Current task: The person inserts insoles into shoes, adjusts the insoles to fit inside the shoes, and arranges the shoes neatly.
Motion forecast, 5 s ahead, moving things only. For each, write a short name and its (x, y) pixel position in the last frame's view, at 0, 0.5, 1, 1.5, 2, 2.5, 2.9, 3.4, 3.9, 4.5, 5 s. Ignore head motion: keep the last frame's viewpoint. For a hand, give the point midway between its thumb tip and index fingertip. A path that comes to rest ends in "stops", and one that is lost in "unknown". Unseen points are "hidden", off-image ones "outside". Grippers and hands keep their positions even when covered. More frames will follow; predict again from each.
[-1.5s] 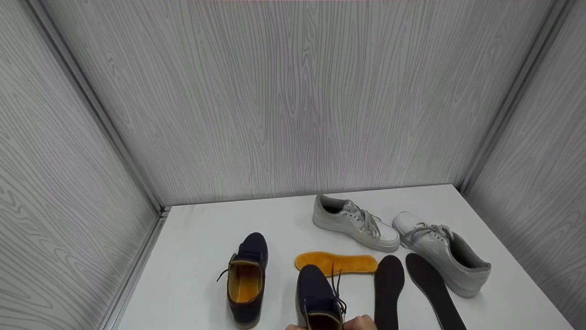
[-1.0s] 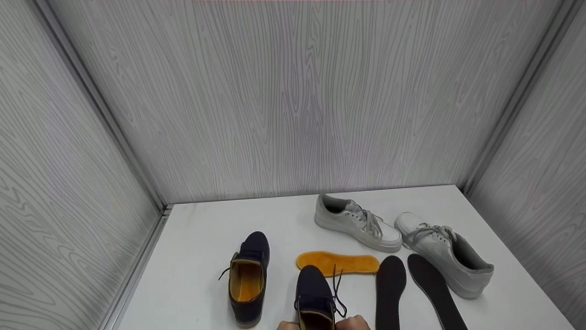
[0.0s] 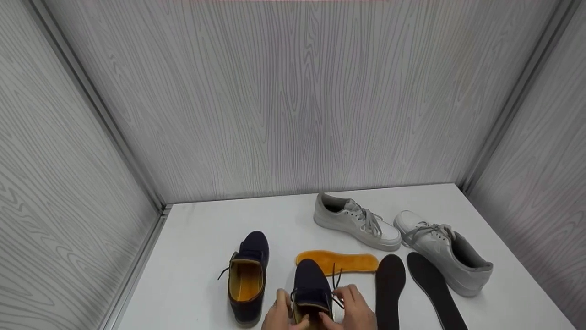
left hand: (297, 305) (300, 293) (297, 287) (298, 285) stops
right hand: (321, 299) (315, 290) (312, 285) (312, 287) (314, 283) (314, 279) (315, 281) (314, 280) (323, 258) (342, 256) (343, 261)

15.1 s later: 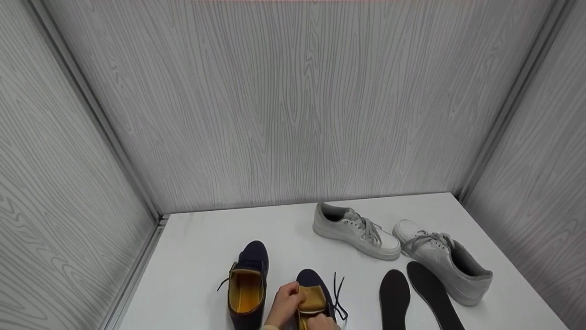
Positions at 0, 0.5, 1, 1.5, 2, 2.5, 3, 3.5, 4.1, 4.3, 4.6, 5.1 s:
navy shoe with tan lining: (314, 304) (315, 302) (316, 302) (316, 303) (316, 300) (316, 300) (311, 289) (297, 269) (289, 271) stops
orange insole: hidden hidden (308, 324) (313, 325) (314, 324) (314, 323) (306, 315) (290, 291) (285, 288) stops
left hand: (297, 292) (298, 293) (299, 290) (299, 289) (297, 292) (299, 325) (285, 309) (267, 280) stops

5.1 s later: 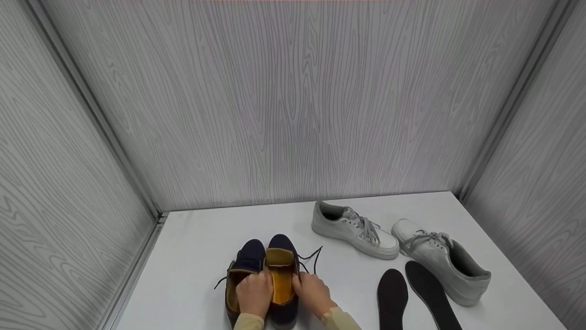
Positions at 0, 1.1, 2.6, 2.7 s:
navy shoe with tan lining: (282, 275) (284, 254) stops
left hand: (262, 275) (275, 243) (308, 211) unknown
right hand: (291, 276) (315, 245) (330, 222) unknown

